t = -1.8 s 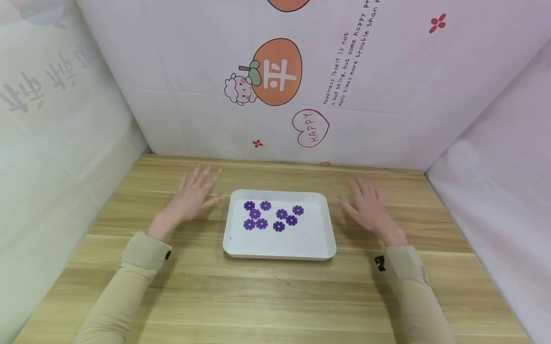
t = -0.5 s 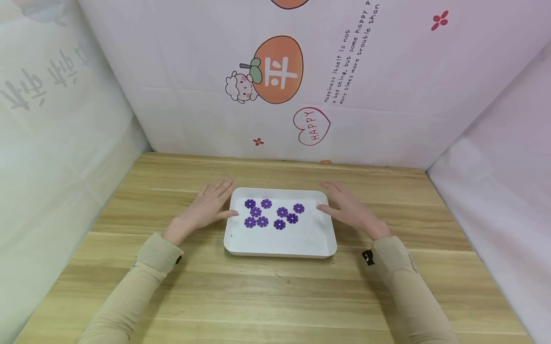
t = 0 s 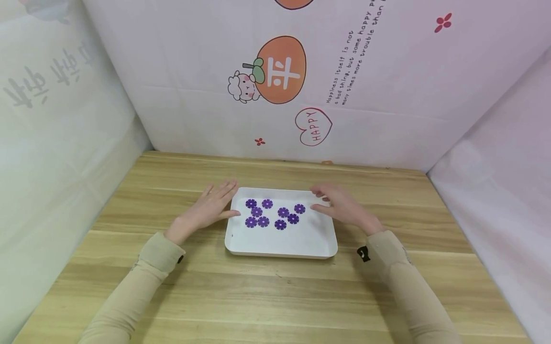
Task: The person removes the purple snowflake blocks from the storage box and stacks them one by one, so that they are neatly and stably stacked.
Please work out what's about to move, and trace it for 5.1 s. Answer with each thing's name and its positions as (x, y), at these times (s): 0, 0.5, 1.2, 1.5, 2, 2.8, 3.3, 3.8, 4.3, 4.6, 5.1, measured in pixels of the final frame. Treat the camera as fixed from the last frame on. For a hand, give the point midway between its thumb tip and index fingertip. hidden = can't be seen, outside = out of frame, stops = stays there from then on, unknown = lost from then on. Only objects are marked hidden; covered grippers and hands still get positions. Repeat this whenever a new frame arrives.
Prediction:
purple snowflake block: (300, 208) (300, 208) (300, 208) (300, 208) (299, 209) (299, 210) (299, 208) (306, 206) (314, 203) (321, 202) (332, 203)
right hand: (316, 199) (312, 203) (309, 206) (308, 207) (306, 210) (305, 212) (306, 211) (313, 210) (321, 207) (328, 206) (340, 207)

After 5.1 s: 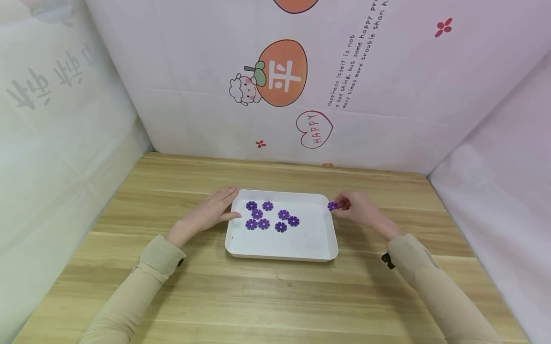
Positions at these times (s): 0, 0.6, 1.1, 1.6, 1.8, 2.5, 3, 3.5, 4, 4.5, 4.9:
purple snowflake block: (332, 205) (345, 211) (350, 216) (352, 219) stops
right hand: (340, 210) (354, 215) (359, 219) (360, 222) (361, 222) (360, 222) (359, 217) (350, 208) (338, 207) (327, 207) (317, 210)

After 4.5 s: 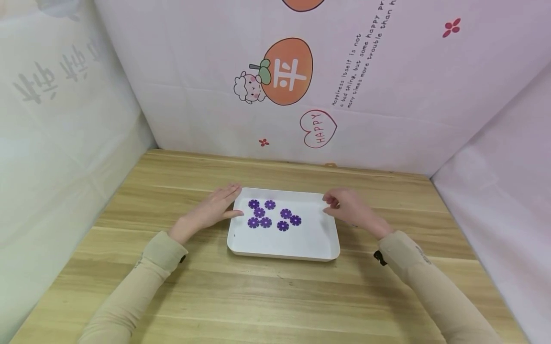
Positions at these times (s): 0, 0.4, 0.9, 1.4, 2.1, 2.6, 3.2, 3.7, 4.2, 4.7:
dark purple snowflake block: (295, 220) (295, 220) (295, 220) (295, 220) (295, 219) (295, 219) (294, 219) (294, 220) (298, 241) (298, 241)
right hand: (330, 207) (320, 210) (312, 215) (306, 218) (303, 220) (303, 221) (303, 221) (302, 222) (305, 222) (306, 240)

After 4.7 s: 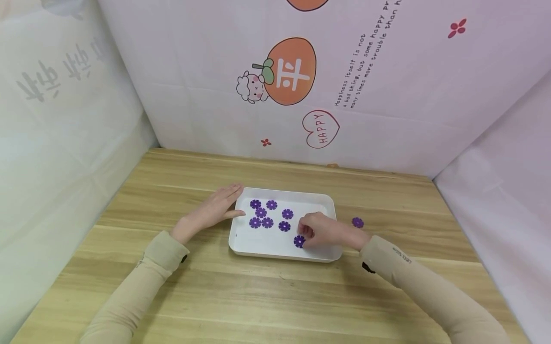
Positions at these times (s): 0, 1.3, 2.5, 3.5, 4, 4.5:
dark purple snowflake block: (300, 242) (303, 233) (339, 212) (359, 217) stops
right hand: (308, 241) (313, 235) (350, 215) (369, 220) stops

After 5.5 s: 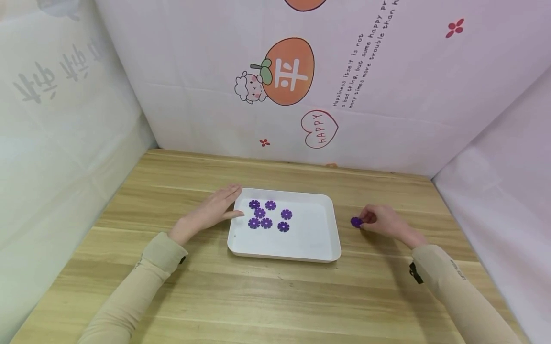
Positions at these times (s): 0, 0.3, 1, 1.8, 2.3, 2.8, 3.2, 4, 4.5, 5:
right hand: (366, 223) (366, 219) (341, 207) (310, 209) (300, 214) (295, 214) stops

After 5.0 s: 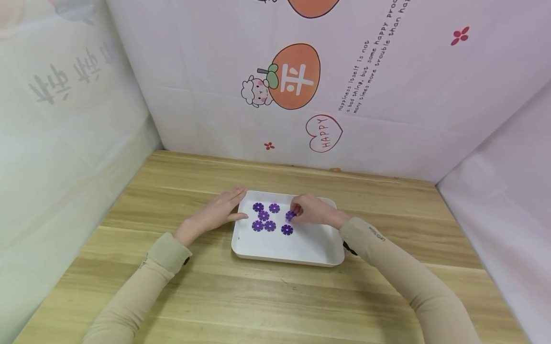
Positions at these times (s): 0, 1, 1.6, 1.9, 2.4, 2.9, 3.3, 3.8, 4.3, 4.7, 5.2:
purple snowflake block: (291, 216) (316, 209) (335, 207) (344, 210) (355, 218) (359, 222) stops
right hand: (297, 217) (323, 213) (342, 211) (352, 213) (363, 221) (367, 224) (368, 225) (367, 226) (367, 226) (370, 223) (361, 215)

